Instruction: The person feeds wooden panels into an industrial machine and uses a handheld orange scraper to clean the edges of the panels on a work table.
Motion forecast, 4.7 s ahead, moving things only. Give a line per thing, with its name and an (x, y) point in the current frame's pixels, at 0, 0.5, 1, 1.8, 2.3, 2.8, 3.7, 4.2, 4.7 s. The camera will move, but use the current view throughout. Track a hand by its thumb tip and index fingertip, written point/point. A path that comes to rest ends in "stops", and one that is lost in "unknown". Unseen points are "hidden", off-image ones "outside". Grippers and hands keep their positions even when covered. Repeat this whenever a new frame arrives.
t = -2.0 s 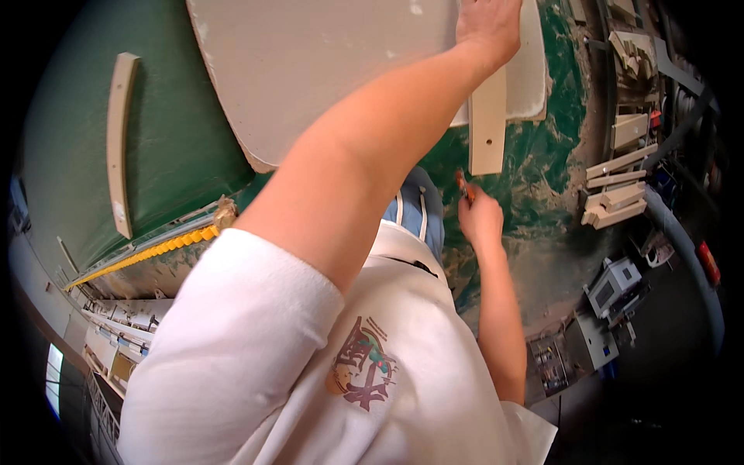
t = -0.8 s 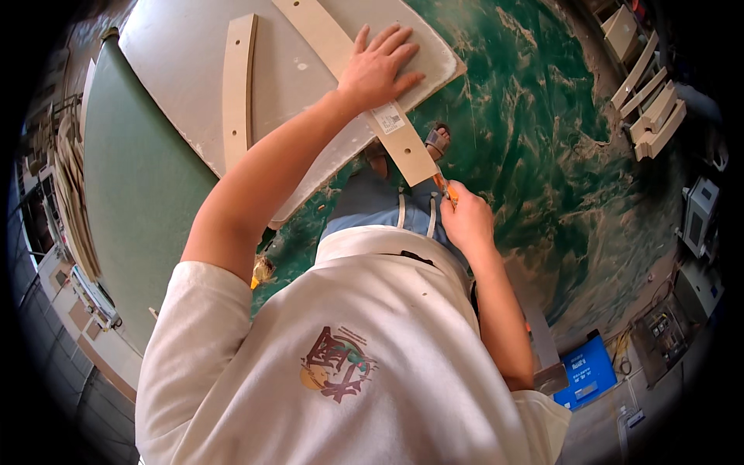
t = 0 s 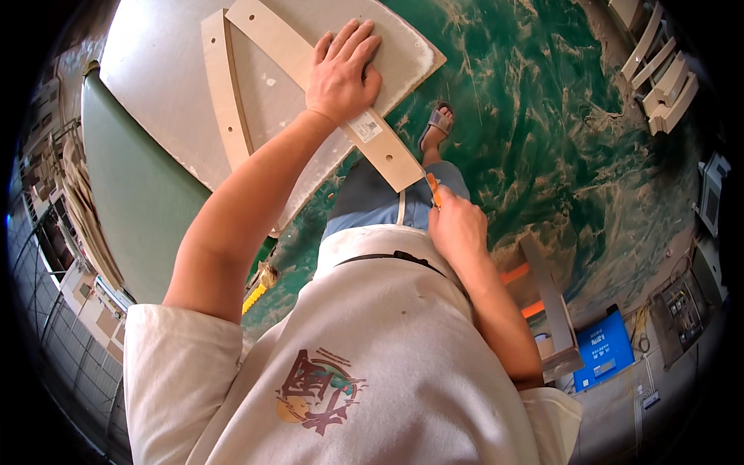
orange handheld scraper: (434, 189) (432, 186) (441, 189) (435, 188) (433, 190) (426, 203) (409, 217) (385, 207) (385, 207)
narrow curved wooden panel: (331, 84) (332, 86) (343, 79) (377, 71) (346, 44) (334, 82) stops
narrow curved wooden panel: (223, 93) (223, 93) (223, 93) (223, 93) (223, 93) (234, 120) (295, 95) (314, 107) (319, 108)
wide curved wooden panel: (167, 283) (167, 283) (167, 283) (167, 283) (167, 283) (167, 283) (205, 173) (195, 162) (195, 162)
left hand: (369, 66)/(379, 38) (362, 68)/(377, 38) (376, 53)/(385, 21) (393, 47)/(409, 20) (394, 55)/(406, 32) (257, 100)/(231, 85) (228, 73)/(203, 62) (291, 61)/(253, 42) (294, 60)/(256, 42)
right hand: (436, 209)/(441, 194) (434, 198)/(437, 192) (446, 206)/(446, 190) (439, 204)/(447, 196) (436, 205)/(444, 199) (430, 217)/(430, 202) (414, 233)/(416, 215) (386, 217)/(389, 208) (388, 218)/(395, 209)

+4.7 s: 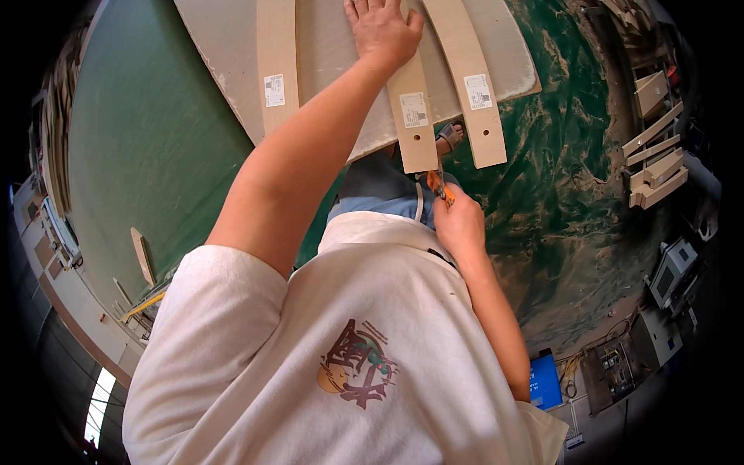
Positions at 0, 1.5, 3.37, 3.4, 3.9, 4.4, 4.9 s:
orange handheld scraper: (438, 186) (454, 187) (461, 211) (460, 210) (457, 196) (453, 191) (447, 189)
narrow curved wooden panel: (403, 70) (447, 63) (405, 67) (405, 67) (404, 60) (406, 71) (407, 78)
left hand: (417, 14)/outside (440, 0)/outside (420, 186)/(455, 174) (421, 185)/(457, 173) (433, 166)/(458, 143) (435, 50)/(441, 15) (431, 53)/(439, 17)
right hand: (441, 197)/(444, 192) (451, 201)/(459, 195) (463, 222)/(466, 211) (463, 222)/(466, 211) (455, 206)/(458, 199) (453, 204)/(456, 202) (448, 196)/(451, 193)

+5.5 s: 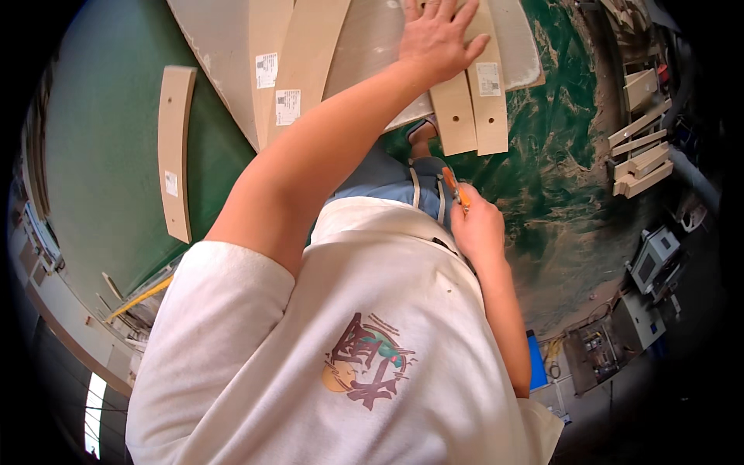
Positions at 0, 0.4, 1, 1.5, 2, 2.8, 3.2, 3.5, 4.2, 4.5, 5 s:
orange handheld scraper: (455, 187) (458, 174) (454, 174) (450, 192) (460, 187) (473, 186) (469, 187) (474, 184) (481, 192) (481, 199) (489, 194)
narrow curved wooden panel: (444, 58) (449, 55) (444, 34) (424, 10) stops
wide curved wooden panel: (302, 67) (302, 67) (302, 67) (302, 67) (302, 67) (341, 57) hidden hidden hidden hidden hidden
wide curved wooden panel: (173, 151) (173, 151) (173, 151) (264, 52) (262, 34) (319, 54) (282, 27) (345, 117) stops
short four-hole wooden panel: (112, 285) (112, 285) (112, 285) (112, 285) (112, 285) (112, 285) (112, 285) (112, 285) (173, 116) (282, 14) (298, 10)
left hand: (485, 36)/outside (487, 40)/(477, 2) (487, 41)/(477, 6) (310, 45)/(285, 18) (295, 47)/(261, 19) (355, 92)/(315, 38) (347, 27)/(286, 2) (276, 37)/(234, 32) (251, 81)/(199, 55) outside outside
right hand: (458, 202)/(460, 188) (456, 188)/(464, 177) (451, 182)/(456, 178) (454, 202)/(455, 194) (462, 197)/(463, 191) (479, 197)/(476, 193) (478, 194)/(480, 192) (482, 190)/(484, 192) (481, 183)/(482, 183) (484, 194)/(485, 195) (495, 202)/(495, 200)

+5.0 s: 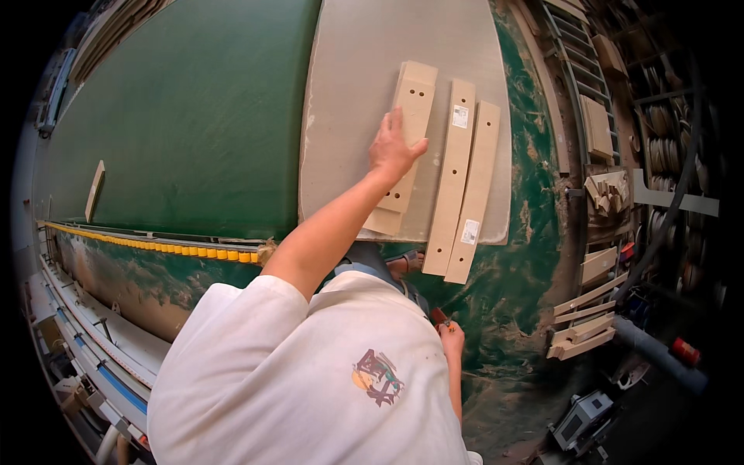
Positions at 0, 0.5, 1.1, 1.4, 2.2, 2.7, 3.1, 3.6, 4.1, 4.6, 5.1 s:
orange handheld scraper: (439, 317) (441, 329) (448, 304) (438, 305) (401, 309) (399, 300) (396, 292) (391, 276) (385, 279) (385, 283) (391, 280)
wide curved wooden panel: (94, 191) (94, 191) (94, 191) (94, 191) (148, 171) (389, 177) (423, 203) (420, 186) (409, 183) (400, 185) (397, 186)
left hand: (424, 143)/(394, 107) (433, 144)/(404, 109) (310, 163)/(301, 151) (196, 186)/(190, 179) (217, 167)/(212, 133) (410, 149)/(377, 102) (415, 153)/(397, 104) (430, 129)/(435, 120) stops
right hand: (442, 324)/(443, 323) (442, 334)/(443, 337) (450, 306)/(447, 305) (443, 302)/(442, 306) (405, 301)/(406, 304) (405, 324)/(407, 312) (403, 336)/(407, 324) (391, 293)/(394, 284) (384, 295)/(387, 285) (382, 294)/(388, 287) (387, 287)/(389, 280)

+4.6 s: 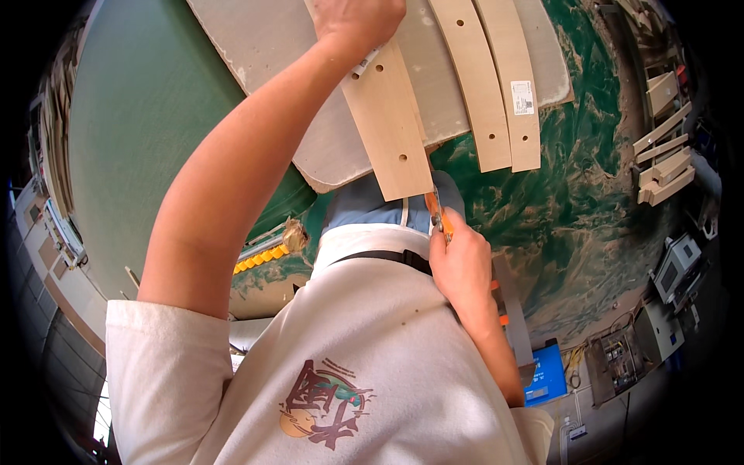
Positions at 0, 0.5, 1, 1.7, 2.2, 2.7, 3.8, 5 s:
orange handheld scraper: (437, 213) (445, 199) (454, 212) (465, 173) (457, 173) (454, 187) (408, 202) (408, 199)
wide curved wooden panel: (381, 93) (384, 91) (367, 53) (393, 76) stops
narrow curved wooden panel: (127, 322) (127, 322) (127, 322) (127, 322) (127, 322) (184, 218) (330, 99) (337, 116)
left hand: outside outside outside outside (177, 207)/(169, 205) (177, 230)/(164, 221) (346, 71)/(317, 50) (350, 75)/(316, 54)
right hand: (439, 231)/(443, 214) (442, 211)/(443, 198) (457, 227)/(460, 210) (474, 155)/(453, 152) (465, 167)/(453, 163) (462, 182)/(452, 173) (412, 213)/(411, 198) (411, 207)/(412, 195)

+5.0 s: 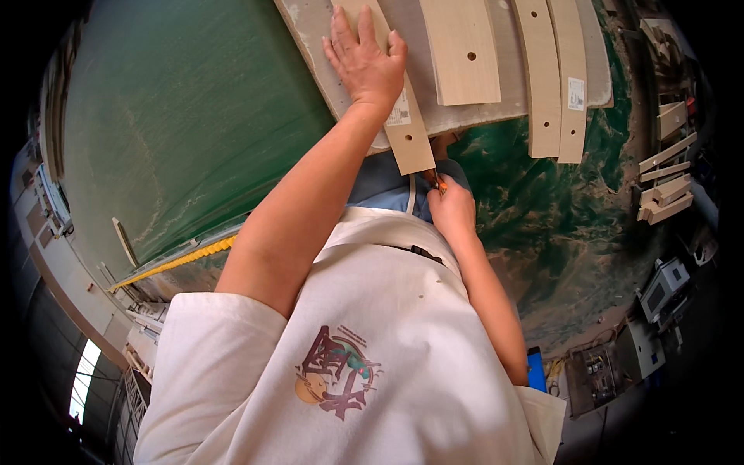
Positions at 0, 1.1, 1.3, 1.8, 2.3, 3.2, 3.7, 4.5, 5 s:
orange handheld scraper: (435, 180) (439, 199) (427, 198) (423, 203) (420, 195) (491, 250) (486, 232) (426, 212) (429, 212)
narrow curved wooden panel: (384, 72) (369, 87) (362, 88) (354, 91) (350, 91) (557, 22) (552, 57) stops
narrow curved wooden panel: (124, 242) (124, 242) (124, 242) (124, 242) (124, 242) (124, 242) (275, 87) (354, 104) (359, 102)
left hand: (400, 36)/(367, 8) (372, 108)/(410, 92) (393, 88)/(410, 56) (390, 89)/(405, 55) (386, 91)/(396, 49) (590, 62)/(593, 18) (347, 37)/outside (385, 43)/(355, 11) (387, 43)/(356, 12)
right hand: (438, 189)/(439, 177) (443, 211)/(444, 198) (429, 210)/(432, 200) (427, 217)/(431, 202) (422, 205)/(425, 198) (496, 253)/(491, 245) (491, 237)/(489, 225) (427, 225)/(430, 213) (428, 225)/(433, 212)

